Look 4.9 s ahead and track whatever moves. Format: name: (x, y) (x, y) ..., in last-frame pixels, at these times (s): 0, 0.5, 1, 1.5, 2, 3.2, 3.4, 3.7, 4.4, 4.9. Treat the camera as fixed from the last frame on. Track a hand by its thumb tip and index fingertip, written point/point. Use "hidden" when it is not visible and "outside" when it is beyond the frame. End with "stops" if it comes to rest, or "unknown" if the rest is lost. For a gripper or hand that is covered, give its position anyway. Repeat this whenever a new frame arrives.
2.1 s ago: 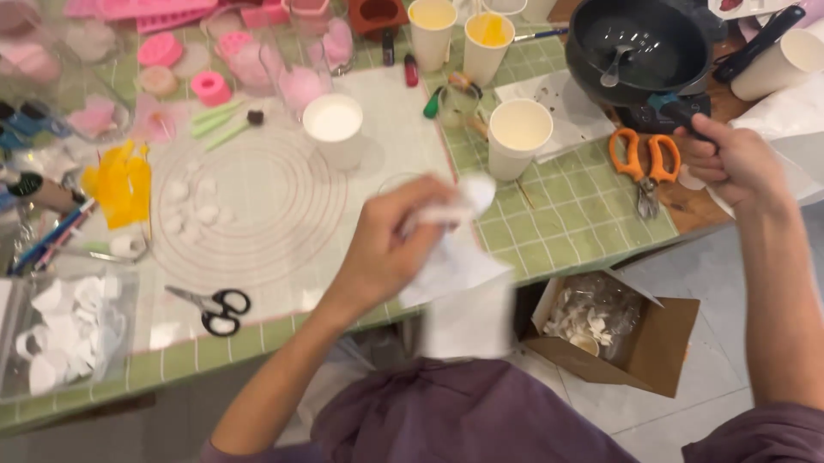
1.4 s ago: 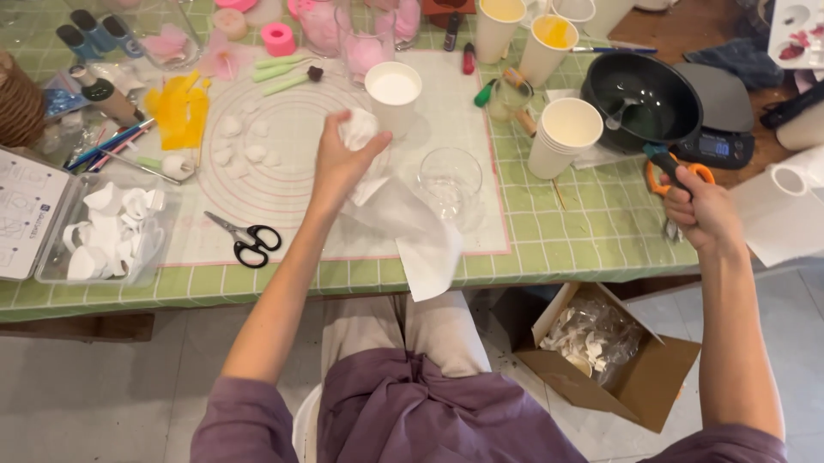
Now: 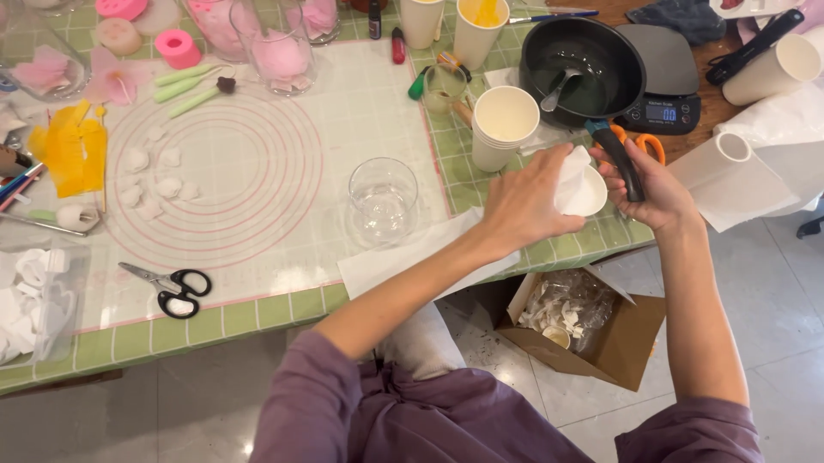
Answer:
white paper towel: (431, 251) (412, 269) (390, 263) (419, 262) (436, 240) (476, 200) stops
paper cup with white contents: (575, 193) (558, 188) stops
clear glass tumbler: (382, 202) (382, 202) (417, 191) (478, 198) (477, 208) stops
left hand: (577, 224)/(564, 141) (485, 221)/(473, 160) (396, 183)/(391, 179) (461, 205)/(433, 170) (399, 247)/(427, 224) (489, 179)/(497, 158) (315, 130)/(328, 116) (285, 140)/(285, 139) (304, 134)/(304, 134) (306, 136)/(310, 139)
right hand: (632, 139)/(593, 151) (633, 132)/(594, 147) (624, 135)/(592, 151) (635, 134)/(600, 153) (742, 175)/(700, 169) (612, 141)/(596, 155) (610, 140)/(593, 155) (606, 140)/(588, 154) stops

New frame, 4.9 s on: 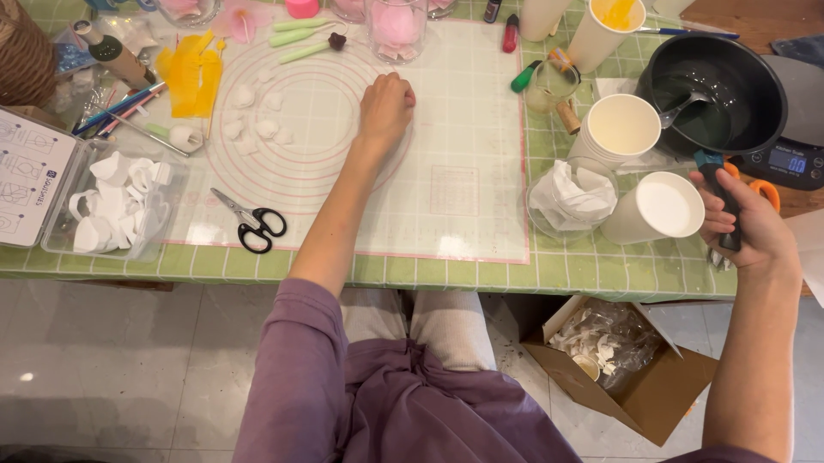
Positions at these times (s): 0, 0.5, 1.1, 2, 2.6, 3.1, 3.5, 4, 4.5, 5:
black saucepan: (712, 96) (714, 98) (715, 99) (724, 103) (764, 89) (687, 75) (611, 61) (487, 39) (418, 90) (408, 83)
metal spoon: (678, 107) (678, 107) (678, 107) (678, 107) (678, 107) (678, 107) (678, 107) (678, 107) (384, 119) (335, 85)
left hand: (404, 100)/(407, 104) (424, 104)/(424, 104) (468, 122)/(471, 123) (671, 329)/(658, 303) (447, 140)/(443, 139) (429, 152)/(436, 145) (553, 292)/(550, 285) (460, 233)/(457, 215) (385, 174)/(388, 165) (300, 55)/(298, 55)
right hand: (722, 172)/(697, 179) (720, 174)/(696, 180) (721, 173)/(696, 179) (734, 168)/(711, 181) (782, 157)/(765, 166) unknown

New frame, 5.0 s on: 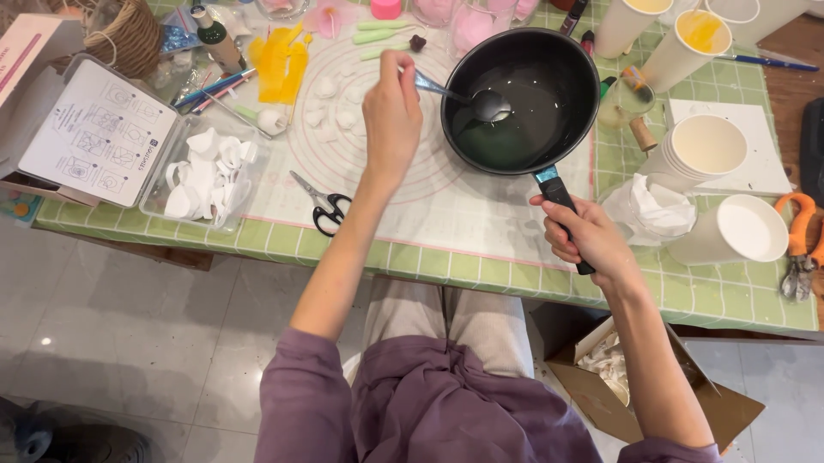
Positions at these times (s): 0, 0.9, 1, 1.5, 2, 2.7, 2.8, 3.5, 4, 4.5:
black saucepan: (520, 102) (509, 85) (509, 86) (504, 83) (510, 81) (526, 82) (529, 82) (520, 85) (544, 83) (547, 82)
metal spoon: (461, 98) (432, 89) (427, 88) (413, 94) (415, 96) (424, 99) (426, 100) (429, 99) (442, 95) (412, 102)
left hand: (412, 66)/(410, 66) (395, 56)/(403, 51) (387, 61)/(394, 54) (372, 78)/(377, 67) (374, 86)/(378, 73) (382, 89)/(388, 78) (383, 90)/(389, 78) (386, 90)/(392, 79) (381, 89)/(388, 82) (372, 101)/(377, 90)
right hand: (548, 204)/(531, 203) (534, 194)/(525, 189) (534, 193)/(526, 189) (529, 190)/(523, 187) (537, 187)/(531, 185) (553, 191)/(547, 187) (555, 191)/(550, 187) (552, 194)/(546, 190) (573, 195)/(565, 191) (573, 193)/(567, 188)

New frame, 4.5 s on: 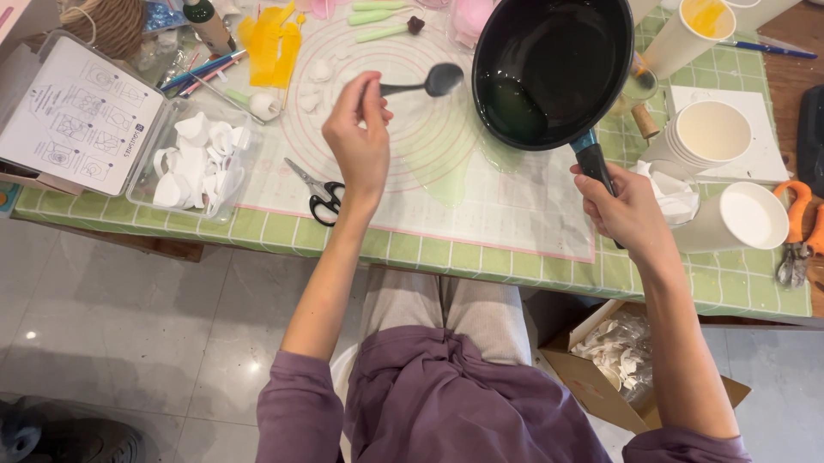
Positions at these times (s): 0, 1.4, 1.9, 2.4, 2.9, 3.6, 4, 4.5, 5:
black saucepan: (552, 67) (622, 27) (619, 38) (621, 38) (614, 42) (600, 53) (598, 58) (606, 52) (599, 52)
metal spoon: (417, 86) (443, 110) (465, 111) (500, 131) (511, 141) (488, 165) (449, 143) (426, 163) (444, 181)
left hand: (374, 86)/(379, 74) (418, 127)/(420, 117) (443, 119)/(444, 117) (470, 138)/(476, 132) (478, 147)/(486, 141) (449, 170)/(459, 162) (409, 156)/(418, 146) (384, 171)/(395, 160) (398, 179)/(409, 169)
right hand: (578, 181)/(571, 176) (647, 138)/(621, 138) (645, 149)/(619, 149) (647, 152)/(621, 150) (641, 157)/(618, 155) (627, 163)/(603, 162) stops

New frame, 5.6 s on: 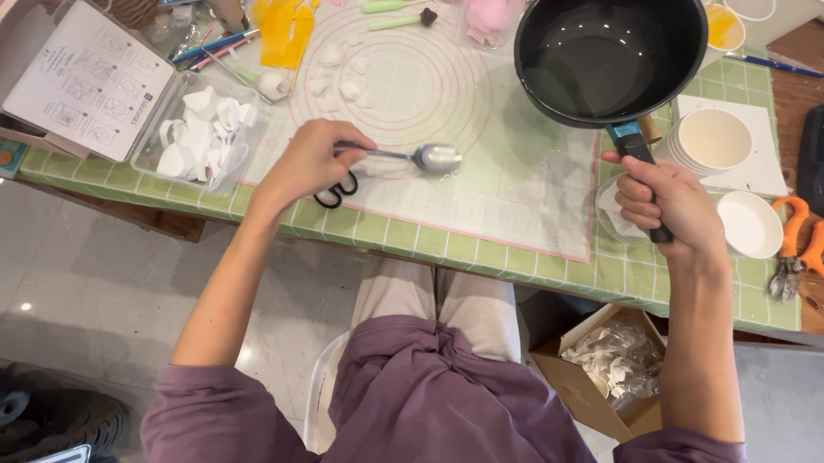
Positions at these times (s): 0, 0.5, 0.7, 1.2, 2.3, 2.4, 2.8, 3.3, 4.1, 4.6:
black saucepan: (610, 49) (605, 45) (608, 42) (611, 39) (621, 35) (619, 35) (623, 35) (634, 30) (629, 30) (623, 33)
metal spoon: (408, 157) (385, 139) (395, 149) (417, 107) (440, 105) (455, 119) (490, 103) (521, 128) (469, 81) (454, 86)
left hand: (362, 160)/(372, 151) (342, 145)/(351, 135) (347, 144)/(354, 135) (377, 113)/(386, 104) (405, 106)/(415, 99) (414, 115)/(425, 108) (455, 104)/(464, 99) (481, 123)/(490, 118) (439, 90)/(446, 84) (428, 94)/(434, 87)
right hand: (630, 162)/(607, 161) (628, 159)/(603, 156) (633, 157)/(607, 155) (635, 153)/(610, 153) (643, 153)/(616, 151) (642, 152)/(615, 151) (644, 155)/(619, 153) (650, 150)/(624, 148) (649, 152)/(623, 151) (645, 154)/(618, 152)

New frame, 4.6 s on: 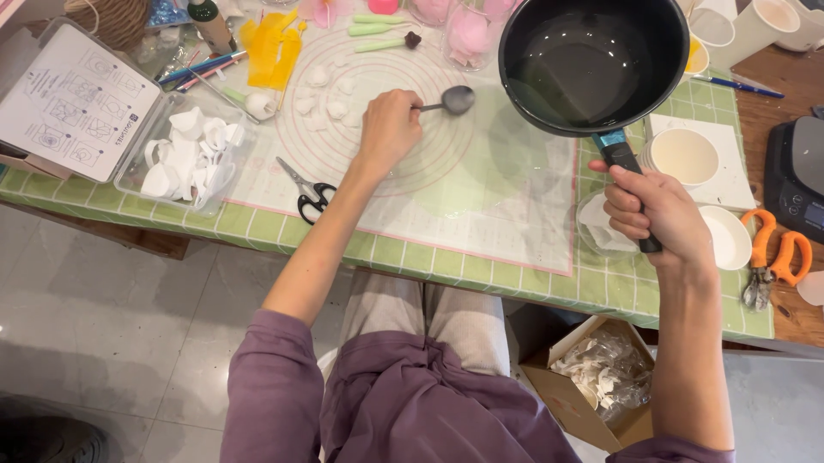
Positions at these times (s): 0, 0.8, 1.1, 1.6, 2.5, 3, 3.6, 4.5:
metal spoon: (438, 105) (414, 116) (393, 116) (475, 110) (511, 146) (507, 152) (466, 160) (406, 179)
left hand: (412, 113)/(419, 106) (382, 124)/(389, 117) (362, 124)/(370, 117) (450, 116)/(455, 111) (478, 142)/(486, 139) (471, 146)/(480, 143) (431, 153)/(442, 150) (356, 169)/(366, 162)

